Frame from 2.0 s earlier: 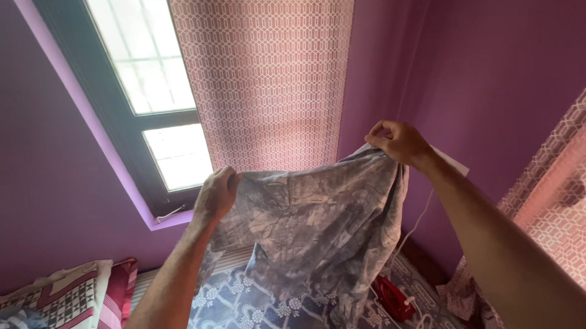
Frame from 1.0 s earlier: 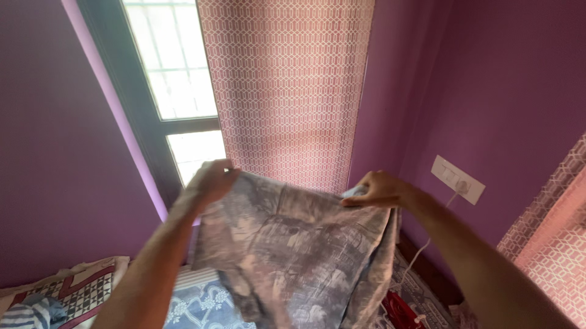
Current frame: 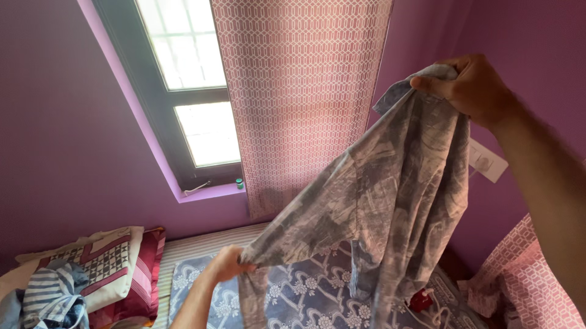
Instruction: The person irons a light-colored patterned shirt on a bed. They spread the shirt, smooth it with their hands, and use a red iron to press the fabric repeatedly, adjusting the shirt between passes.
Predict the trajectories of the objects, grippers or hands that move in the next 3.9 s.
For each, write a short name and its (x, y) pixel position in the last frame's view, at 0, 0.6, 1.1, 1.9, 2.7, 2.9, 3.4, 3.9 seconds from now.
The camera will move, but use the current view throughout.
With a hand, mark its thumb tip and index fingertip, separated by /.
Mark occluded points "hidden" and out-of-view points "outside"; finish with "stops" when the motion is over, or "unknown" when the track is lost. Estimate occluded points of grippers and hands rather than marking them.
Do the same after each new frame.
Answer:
light grey patterned shirt: (394, 187) (370, 215) (336, 205) (318, 245) (311, 215) (302, 226) (251, 216) (200, 214)
left hand: (252, 269)/(253, 263) (154, 259)/(162, 255) (135, 216)/(141, 214) (179, 285)/(176, 277) (298, 211)/(289, 179) (323, 183)/(315, 175) (249, 103)/(238, 106) (212, 94)/(193, 104)
right hand: (415, 85)/(416, 88) (398, 149)/(398, 153) (370, 128)/(380, 128) (385, 259)/(385, 255) (312, 190)/(312, 183) (314, 173)/(314, 167) (319, 259)/(312, 230) (241, 242)/(248, 220)

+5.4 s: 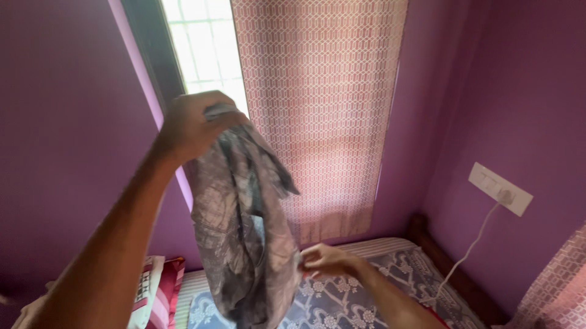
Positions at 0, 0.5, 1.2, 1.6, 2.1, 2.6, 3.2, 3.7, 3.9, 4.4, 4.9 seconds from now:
light grey patterned shirt: (245, 224) (256, 239) (268, 244) (275, 231) (273, 250) (269, 244) (253, 204) (233, 200) (228, 200) (196, 209) (180, 206)
left hand: (242, 117)/(237, 115) (209, 125)/(199, 125) (264, 129)/(253, 130) (266, 135)/(252, 133) (265, 146)/(251, 136) (283, 145)/(271, 140) (257, 67)/(239, 57) (213, 51)/(200, 51) (209, 52)/(196, 51) (176, 50)/(164, 46) (146, 53)/(134, 53)
right hand: (302, 268)/(298, 268) (333, 226)/(328, 236) (340, 230)/(338, 209) (328, 228)/(331, 237) (330, 230)/(329, 224) (312, 250)/(319, 246) (317, 296)/(313, 276) (322, 293)/(320, 286) (293, 288)/(293, 275) (273, 275)/(275, 261) (272, 275)/(271, 265)

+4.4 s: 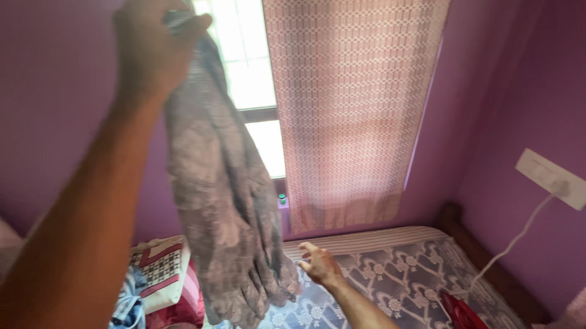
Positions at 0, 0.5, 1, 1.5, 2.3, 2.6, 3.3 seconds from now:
light grey patterned shirt: (227, 196) (210, 193) (219, 218) (245, 257) (295, 302) (273, 323) (306, 285)
left hand: (204, 23)/(191, 19) (173, 27)/(161, 29) (147, 60)/(126, 71) (161, 174)/(154, 179) (295, 295)/(293, 292) (316, 296)/(311, 281) (279, 236)/(284, 238)
right hand: (299, 263)/(301, 248) (298, 262)/(297, 252) (336, 238)/(331, 239) (394, 207)/(392, 208) (355, 224)/(355, 223) (357, 232)/(357, 230) (417, 247)/(419, 236)

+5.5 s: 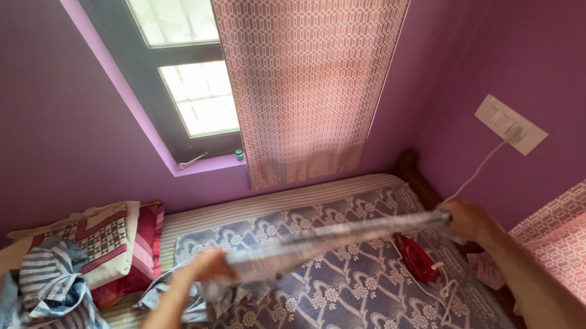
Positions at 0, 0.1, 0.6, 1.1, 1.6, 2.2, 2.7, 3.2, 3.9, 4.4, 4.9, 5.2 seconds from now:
light grey patterned shirt: (247, 279) (235, 279) (233, 230) (198, 195) (221, 254) (225, 258) (225, 261) (232, 263) (234, 264) (232, 268) (233, 271) (228, 276)
left hand: (229, 257)/(232, 259) (239, 290)/(238, 287) (193, 163)/(190, 170) (162, 194)/(158, 190) outside/(202, 305) outside/(219, 327) (252, 283)/(258, 273) (293, 317)/(287, 290) (295, 323)/(282, 293) (296, 326)/(281, 297) (297, 325)/(282, 296) (292, 322)/(284, 299)
right hand: (436, 227)/(436, 226) (441, 236)/(442, 242) (420, 216)/(407, 205) (379, 191)/(381, 182) (375, 254)/(375, 258) (397, 285)/(387, 265) (379, 276)/(383, 277) (349, 314)/(343, 284) (349, 319)/(344, 284) (347, 314)/(341, 281) (350, 322)/(343, 286) (349, 308)/(341, 286)

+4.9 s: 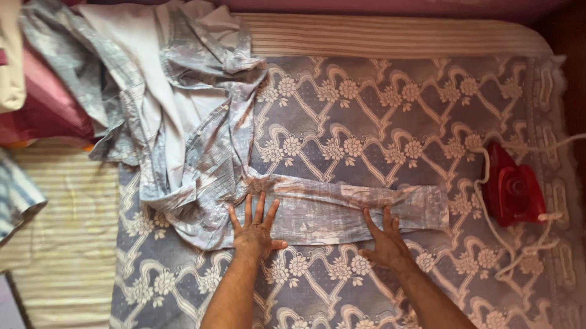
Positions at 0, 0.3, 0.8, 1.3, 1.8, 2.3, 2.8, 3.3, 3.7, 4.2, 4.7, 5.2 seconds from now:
light grey patterned shirt: (206, 151) (197, 158) (196, 147) (205, 143) (193, 144) (201, 150) (198, 148) (198, 147) (199, 151) (196, 161) stops
left hand: (287, 247)/(275, 201) (281, 237)/(278, 205) (243, 202)/(246, 180) (245, 186)/(246, 178) (322, 236)/(318, 211) (257, 253)/(238, 227) (249, 241)/(258, 186) (253, 235)/(257, 188) (239, 242)/(253, 218) (240, 252)/(253, 229) (241, 239)/(247, 229) (237, 247)/(240, 235)
right hand: (359, 257)/(365, 210) (364, 243)/(363, 210) (398, 222)/(390, 197) (433, 190)/(432, 187) (328, 235)/(324, 206) (370, 241)/(377, 203) (376, 242)/(373, 205) (376, 245)/(374, 210) (372, 272)/(376, 235) (360, 285)/(371, 251) (363, 274)/(368, 255) (397, 278)/(398, 263)

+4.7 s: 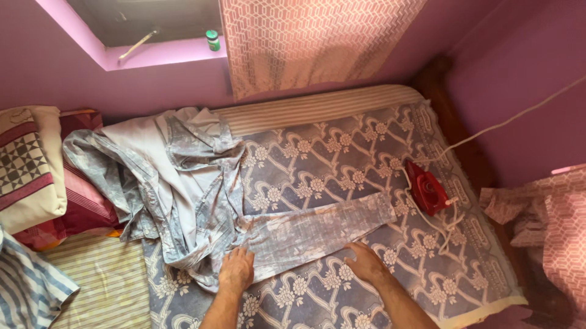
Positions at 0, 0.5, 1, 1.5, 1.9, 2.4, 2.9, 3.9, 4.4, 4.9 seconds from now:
light grey patterned shirt: (206, 206) (206, 206) (206, 206) (202, 194) (206, 199) (212, 208) (216, 220) (221, 222) (208, 233) (217, 229)
red iron: (426, 189) (426, 189) (426, 189) (426, 189) (426, 189) (426, 189) (426, 189) (402, 193) (340, 234) (325, 228)
left hand: (248, 263)/(250, 255) (245, 270)/(246, 261) (267, 273)/(259, 258) (302, 220)/(294, 199) (297, 226)/(290, 205) (302, 234)/(293, 214) (290, 251)/(270, 233) (353, 255)/(344, 233) (261, 273)/(246, 256) (263, 272)/(249, 255)
right hand: (346, 259)/(346, 246) (370, 256)/(369, 246) (361, 240)/(357, 228) (302, 217)/(301, 194) (298, 222)/(298, 202) (316, 232)/(318, 210) (377, 236)/(378, 219) (410, 202)/(415, 187) (357, 239)/(346, 221) (336, 235)/(330, 219)

